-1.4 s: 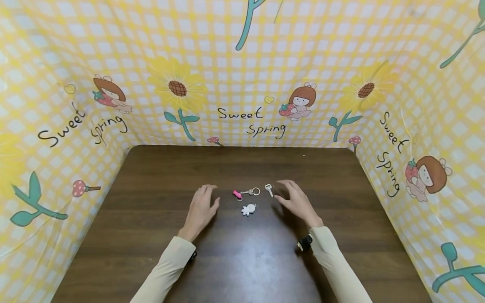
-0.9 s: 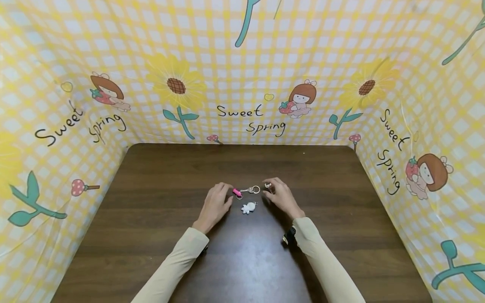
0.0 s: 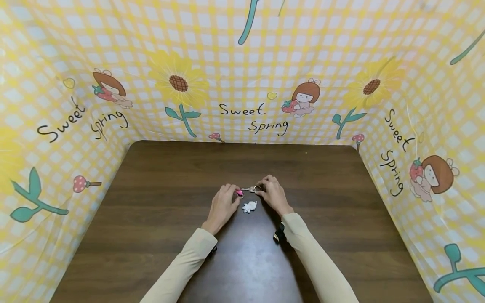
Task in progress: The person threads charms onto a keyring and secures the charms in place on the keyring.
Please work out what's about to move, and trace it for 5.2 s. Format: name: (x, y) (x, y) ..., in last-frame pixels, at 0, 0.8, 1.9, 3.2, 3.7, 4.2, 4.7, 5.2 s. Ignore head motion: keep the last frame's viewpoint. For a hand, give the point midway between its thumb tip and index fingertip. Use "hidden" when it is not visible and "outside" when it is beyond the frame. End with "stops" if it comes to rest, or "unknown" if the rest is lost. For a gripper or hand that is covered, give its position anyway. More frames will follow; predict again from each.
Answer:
silver keyring with metal attachment: (255, 189) (256, 190) (255, 192) (252, 187) (252, 186) (251, 183) stops
left hand: (231, 194) (234, 191) (232, 193) (232, 188) (233, 185) (232, 182) stops
right hand: (248, 188) (249, 189) (248, 190) (247, 183) (245, 180) (245, 179) (241, 182) (240, 181)

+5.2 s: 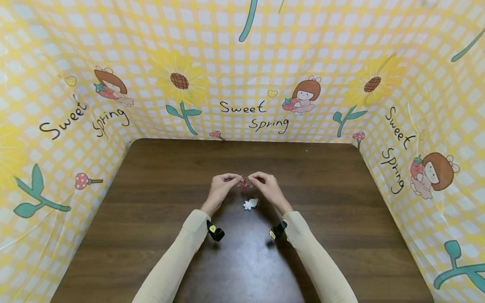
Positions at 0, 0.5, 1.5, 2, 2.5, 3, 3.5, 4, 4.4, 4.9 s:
pink charm with small ring: (244, 185) (243, 188) (243, 186) (244, 185) (246, 188) (243, 189) (240, 193) (242, 187) (244, 190) (233, 195)

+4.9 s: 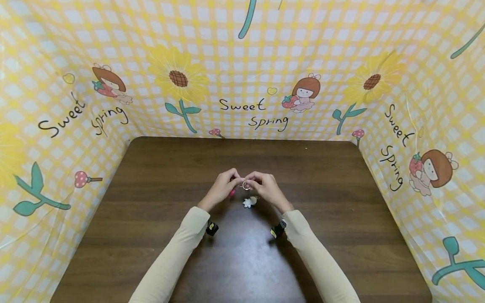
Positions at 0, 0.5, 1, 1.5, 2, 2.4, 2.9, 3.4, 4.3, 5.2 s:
pink charm with small ring: (233, 193) (241, 188) (239, 189) (238, 190) (240, 189) (242, 189) (241, 188) (239, 188) (243, 188) (240, 194)

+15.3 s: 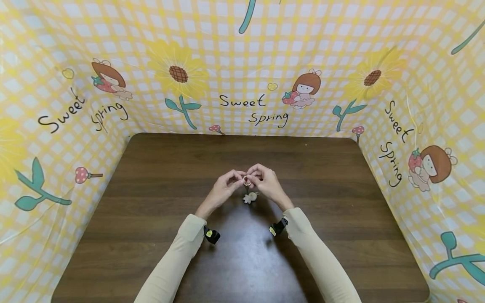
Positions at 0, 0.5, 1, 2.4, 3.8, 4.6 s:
pink charm with small ring: (244, 183) (243, 183) (244, 184) (239, 189) (254, 183) (278, 188)
silver keyring with metal attachment: (247, 180) (245, 181) (247, 181) (249, 179) (258, 174) (287, 182)
left hand: (235, 181) (234, 177) (236, 179) (235, 181) (236, 177) (241, 189)
right hand: (239, 176) (239, 176) (240, 176) (242, 175) (252, 170) (281, 176)

